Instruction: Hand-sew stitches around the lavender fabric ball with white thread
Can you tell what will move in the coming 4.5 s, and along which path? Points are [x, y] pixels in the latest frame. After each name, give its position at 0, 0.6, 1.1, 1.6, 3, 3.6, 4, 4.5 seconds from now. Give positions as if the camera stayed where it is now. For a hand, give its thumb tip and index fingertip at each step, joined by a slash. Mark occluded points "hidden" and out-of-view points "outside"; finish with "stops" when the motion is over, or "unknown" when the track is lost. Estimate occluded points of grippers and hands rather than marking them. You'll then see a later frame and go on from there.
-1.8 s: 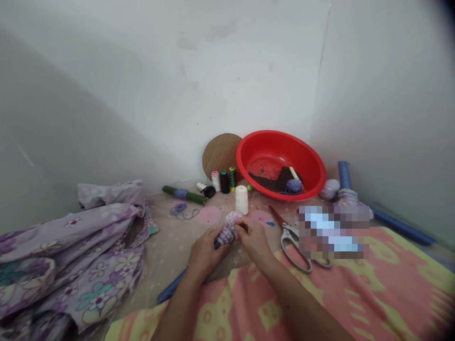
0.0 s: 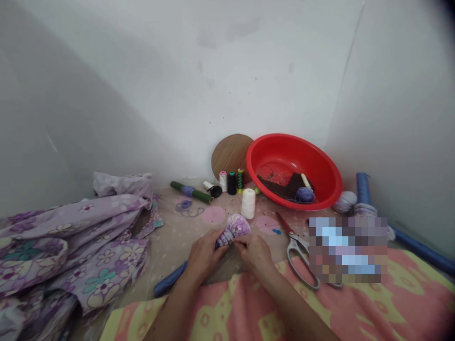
left hand: [226, 246]/[227, 230] [226, 246]/[227, 229] [227, 246]/[227, 230] [227, 247]/[226, 231] [226, 248]/[225, 233] [229, 252]/[226, 237] [226, 251]/[227, 239] [231, 252]/[229, 240]
right hand: [238, 243]/[231, 242] [238, 243]/[230, 242] [238, 243]/[231, 242] [237, 241]/[234, 245] [238, 244]/[235, 241] [238, 236]/[237, 234] [232, 235]/[231, 232] [244, 217]/[239, 222]

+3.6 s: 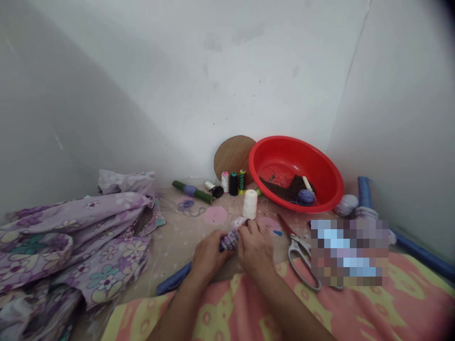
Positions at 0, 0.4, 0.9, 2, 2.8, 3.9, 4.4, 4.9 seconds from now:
lavender fabric ball on blue stick: [227, 242] [227, 244] [229, 243] [256, 228] [244, 237] stops
large silver-handled scissors: [299, 244] [299, 244] [299, 244] [299, 244] [298, 244] [263, 289] [252, 275] [283, 263]
sewing needle with white thread: hidden hidden [241, 218] hidden [221, 234] [214, 229] stops
left hand: [231, 252]/[228, 237] [228, 250]/[229, 239] [233, 252]/[230, 240] [235, 242]/[237, 244] [227, 234]/[230, 241] [221, 227]/[222, 232] stops
right hand: [241, 236]/[239, 234] [234, 235]/[233, 232] [247, 217]/[242, 222] [240, 231]/[234, 233] [301, 254]/[305, 241] [274, 286]/[262, 318] [263, 267]/[250, 298] [276, 265]/[276, 269]

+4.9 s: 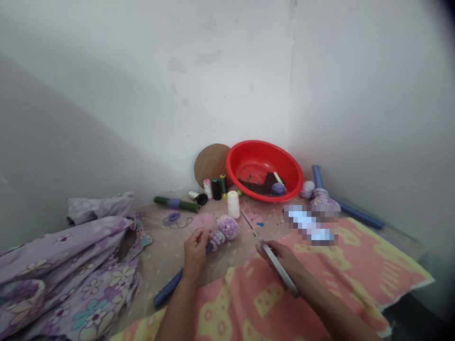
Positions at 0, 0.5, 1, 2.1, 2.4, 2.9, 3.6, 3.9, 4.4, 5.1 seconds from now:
large silver-handled scissors: [264, 246] [277, 227] [281, 226] stops
sewing needle with white thread: [202, 235] hidden hidden hidden hidden hidden [242, 213] [242, 211] [246, 207] [251, 202]
left hand: [209, 230]/[212, 233] [211, 233]/[213, 239] [223, 240]/[223, 253] [228, 242]/[229, 249] [228, 241]/[228, 252] [225, 238]/[223, 253] [250, 247]/[245, 262] [299, 298]/[300, 286] [240, 236]/[237, 242] [223, 244]/[216, 238]
right hand: [259, 250]/[261, 254] [278, 230]/[282, 230] [238, 233]/[233, 239] [226, 234]/[229, 238] [225, 234]/[228, 239] [230, 230]/[234, 235] [242, 212]/[245, 218] [242, 213]/[245, 220] [239, 216]/[241, 222] [252, 205]/[250, 206]

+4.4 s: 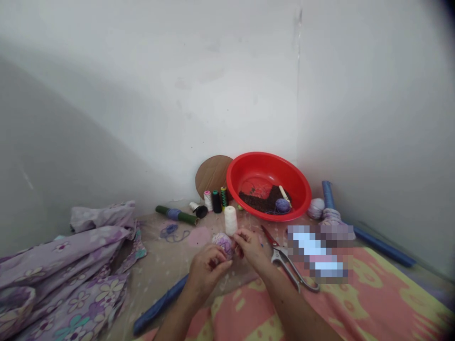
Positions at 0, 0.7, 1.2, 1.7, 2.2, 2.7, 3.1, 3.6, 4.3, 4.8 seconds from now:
lavender fabric ball on blue stick: [220, 242] [209, 259] [195, 253] [192, 254] [188, 253] stops
sewing needle with white thread: [242, 226] [249, 220] [235, 231] [228, 242] [226, 245] [224, 249] [226, 246] hidden hidden [223, 252]
left hand: [230, 261]/[227, 267] [215, 266]/[209, 258] [200, 255]/[194, 248] [198, 249]/[195, 237] [216, 264]/[218, 270] [219, 265]/[220, 266] [216, 261]/[219, 264] [199, 248]/[201, 249] [208, 251]/[209, 255] [219, 258]/[219, 261]
right hand: [234, 235]/[235, 242] [248, 224]/[248, 224] [238, 233]/[236, 236] [230, 245]/[229, 249] [225, 259]/[223, 265] [226, 253]/[225, 258] [229, 246]/[229, 254] [259, 242]/[257, 238] [260, 243]/[257, 244] [225, 252]/[226, 257]

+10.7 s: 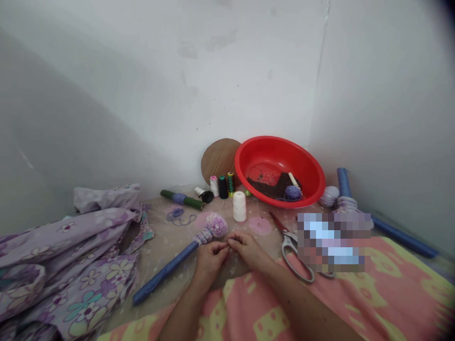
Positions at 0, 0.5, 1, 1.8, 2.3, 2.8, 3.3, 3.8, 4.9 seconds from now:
large white thread spool: [240, 207] [240, 207] [240, 207] [240, 206] [239, 205] [241, 205] [242, 206] [242, 206] [251, 219]
left hand: [230, 248]/[232, 250] [231, 251]/[236, 248] [226, 238]/[225, 230] [237, 211]/[230, 193] [239, 214]/[234, 216] [237, 213]/[237, 216] [234, 191]/[237, 195] [234, 175]/[239, 177] [158, 178]/[163, 176]
right hand: [230, 243]/[228, 245] [231, 240]/[233, 246] [246, 221]/[245, 229] [257, 218]/[253, 222] [257, 218]/[253, 222] [256, 219]/[253, 222] [255, 219]/[253, 223] [255, 216]/[253, 222] [252, 217]/[248, 219]

